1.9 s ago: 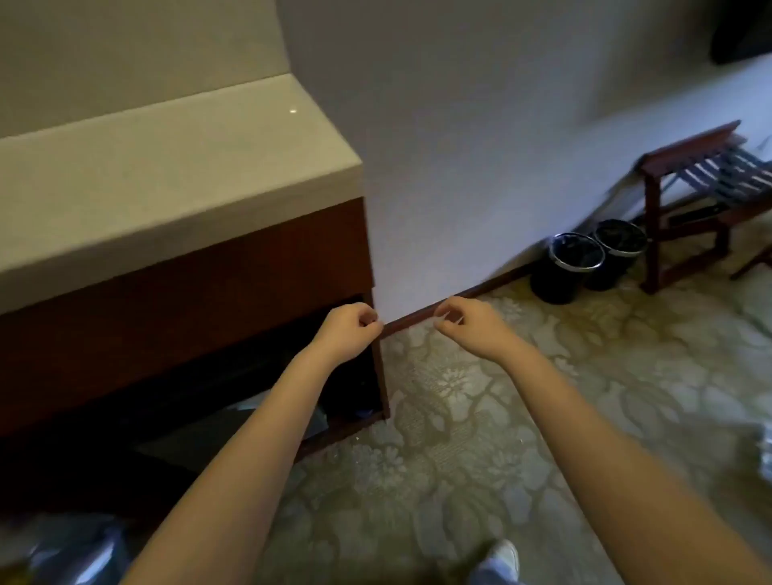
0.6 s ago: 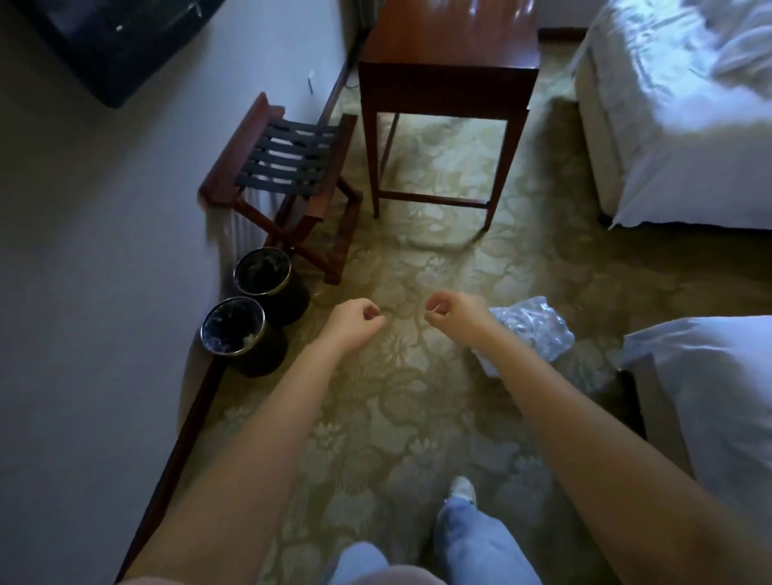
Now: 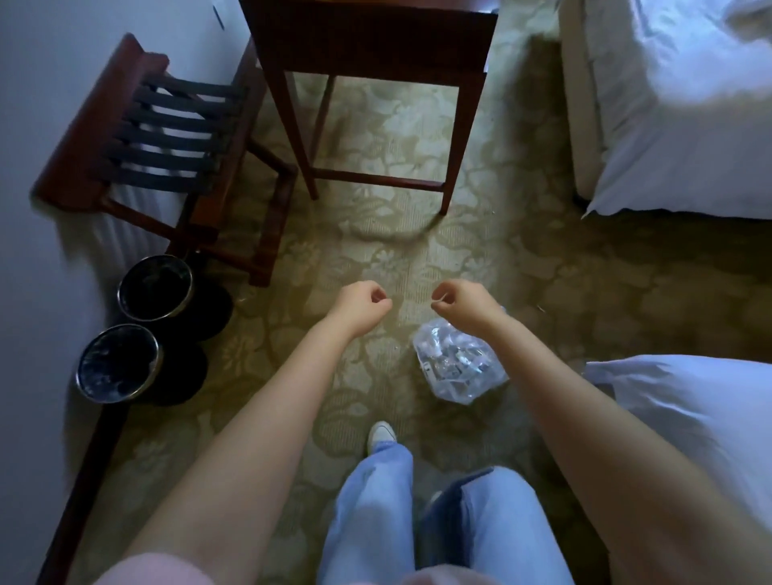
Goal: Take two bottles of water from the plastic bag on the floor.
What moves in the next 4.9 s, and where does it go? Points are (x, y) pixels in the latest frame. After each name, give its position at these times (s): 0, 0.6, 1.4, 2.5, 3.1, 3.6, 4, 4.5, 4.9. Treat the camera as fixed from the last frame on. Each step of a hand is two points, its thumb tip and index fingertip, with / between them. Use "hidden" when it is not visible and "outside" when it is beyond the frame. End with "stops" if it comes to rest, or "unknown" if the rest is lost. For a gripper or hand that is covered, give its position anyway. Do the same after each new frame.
clear water bottle with white cap: hidden hidden hidden (451, 329) (412, 332) (410, 353) (401, 363) (414, 364) (400, 358)
clear water bottle with white cap: hidden hidden hidden (451, 371) (451, 371) (451, 371) (452, 371) (445, 359) (451, 350)
left hand: (390, 297)/(387, 295) (449, 351)/(447, 355) (445, 358)/(446, 361) (445, 343)/(440, 328) (422, 322)/(411, 314) (419, 343)/(412, 339) (408, 354)/(398, 350) (413, 358)/(407, 353) (399, 349)/(391, 341)
right hand: (433, 299)/(434, 298) (477, 341)/(475, 340) (462, 356)/(459, 358) (458, 302)/(459, 307) (441, 340)/(443, 345) (429, 362)/(431, 356) (443, 373)/(445, 363) (438, 354)/(435, 343) (433, 340)/(430, 330)

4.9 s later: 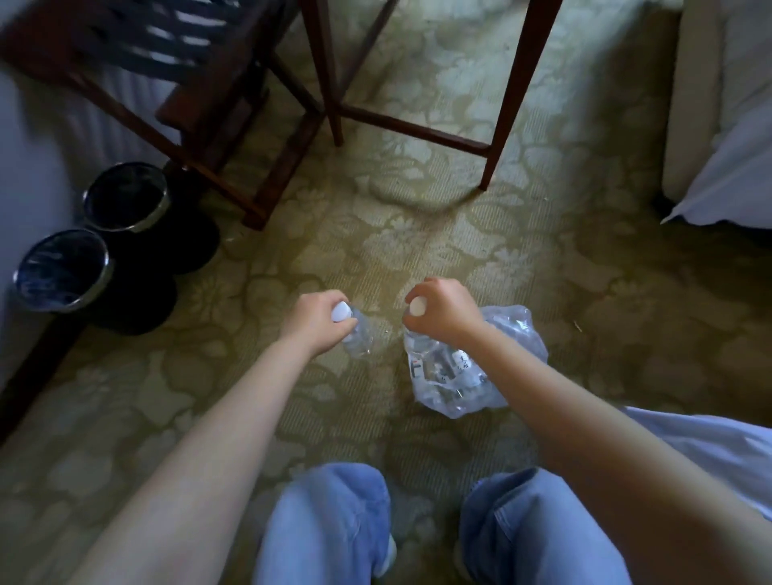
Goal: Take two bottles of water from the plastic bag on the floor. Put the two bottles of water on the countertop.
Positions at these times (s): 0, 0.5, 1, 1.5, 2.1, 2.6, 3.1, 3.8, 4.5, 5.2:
clear water bottle with white cap: (353, 329) outside hidden hidden hidden hidden hidden hidden hidden hidden
clear water bottle with white cap: (419, 328) outside hidden hidden hidden hidden hidden hidden hidden hidden
left hand: (353, 315)/(348, 303) outside unknown
right hand: (404, 313)/(406, 299) (127, 222)/(155, 166) unknown

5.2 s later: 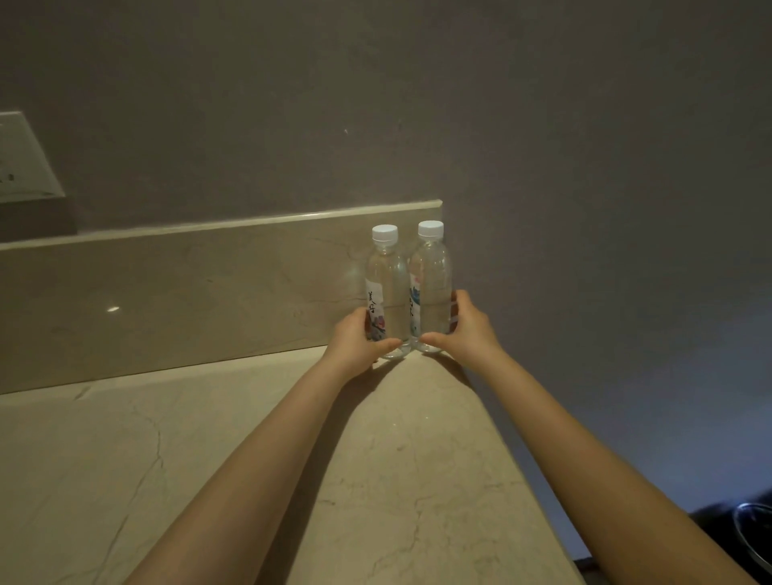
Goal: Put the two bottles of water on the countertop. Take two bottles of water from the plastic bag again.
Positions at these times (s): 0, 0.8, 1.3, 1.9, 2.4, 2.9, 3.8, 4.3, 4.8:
left hand: (400, 342)/(382, 323) (368, 325)/(353, 312) (351, 527)/(358, 485) unknown
right hand: (418, 336)/(441, 303) (430, 347)/(447, 331) (433, 579)/(452, 543) unknown

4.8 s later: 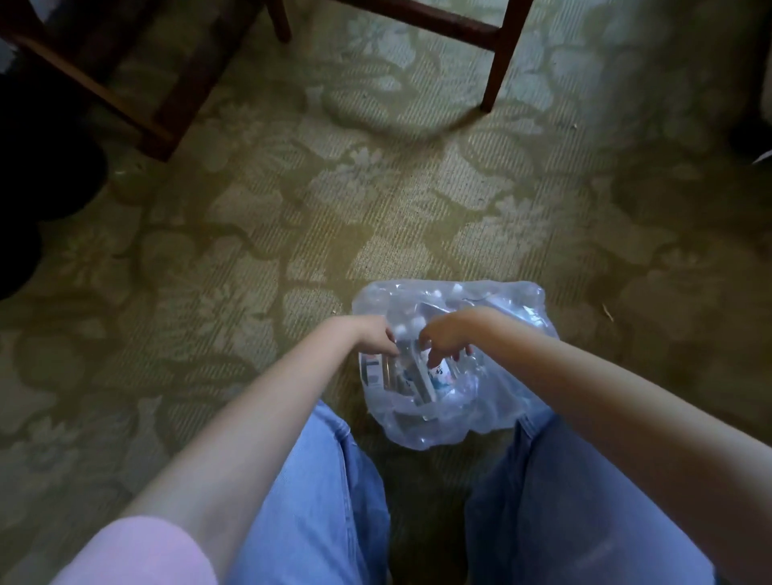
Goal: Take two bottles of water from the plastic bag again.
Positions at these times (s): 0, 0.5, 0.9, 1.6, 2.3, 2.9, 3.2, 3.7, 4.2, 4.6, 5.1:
clear water bottle with white cap: hidden (407, 355) (418, 366) (406, 220) (322, 260) (331, 319) (325, 328) (329, 340) (283, 265) hidden hidden
clear water bottle with white cap: hidden hidden hidden (413, 363) (413, 363) (413, 363) (416, 366) (396, 348) (354, 268) hidden hidden
left hand: (398, 353)/(388, 350) (405, 286)/(406, 291) (390, 272)/(390, 290) (411, 247)/(394, 198) (346, 260)/(321, 233) (347, 311)/(335, 298) (340, 326)/(331, 309) (336, 338)/(317, 325) (287, 261)/(269, 231) unknown
right hand: (431, 365)/(428, 348) (412, 317)/(417, 310) (398, 360)/(395, 342) (410, 178)/(424, 192) (389, 316)/(380, 308) (405, 340)/(394, 330) (400, 355)/(397, 344) (385, 347)/(375, 333) (343, 269)/(340, 245) unknown

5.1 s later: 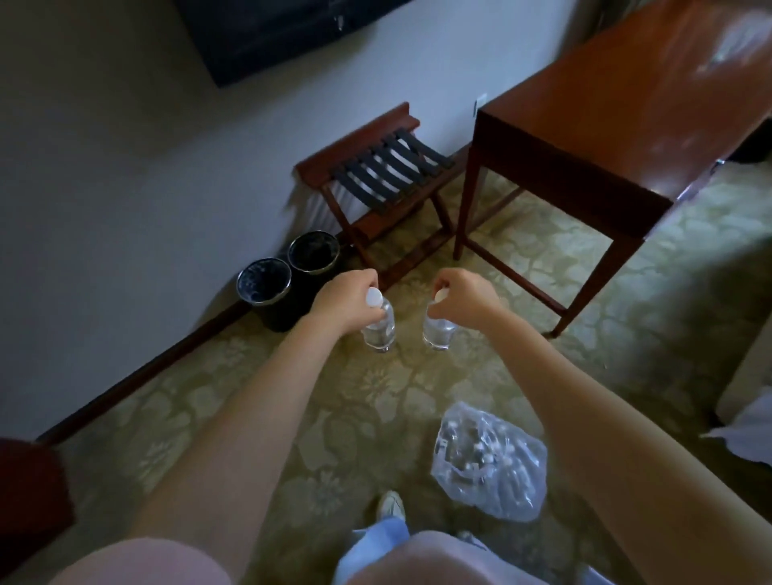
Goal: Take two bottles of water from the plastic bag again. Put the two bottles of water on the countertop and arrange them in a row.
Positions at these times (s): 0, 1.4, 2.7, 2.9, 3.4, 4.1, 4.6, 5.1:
clear water bottle with white cap: (378, 322) outside hidden hidden hidden outside outside outside
clear water bottle with white cap: (439, 322) outside hidden hidden hidden outside outside outside
left hand: (384, 311)/(373, 299) outside outside unknown
right hand: (429, 309)/(434, 295) outside unknown

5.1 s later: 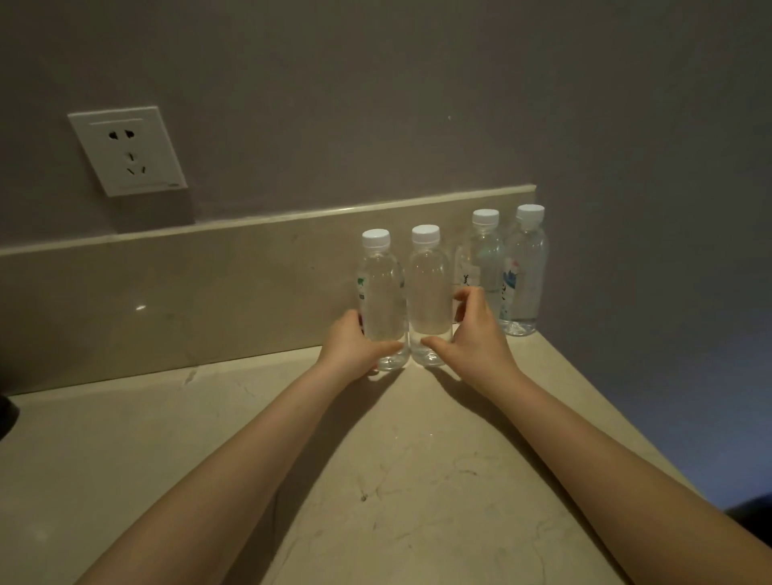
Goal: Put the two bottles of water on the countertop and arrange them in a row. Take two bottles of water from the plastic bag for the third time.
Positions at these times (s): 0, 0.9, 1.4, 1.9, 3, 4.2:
clear water bottle with white cap: (382, 300) (395, 286) (395, 286) (395, 286) hidden hidden
clear water bottle with white cap: (428, 296) (438, 280) (438, 280) (438, 280) hidden hidden
left hand: (402, 345)/(376, 326) (395, 303)/(375, 294) (452, 342)/(447, 332) outside unknown
right hand: (421, 336)/(451, 295) (450, 308)/(454, 319) (501, 365)/(505, 373) outside unknown

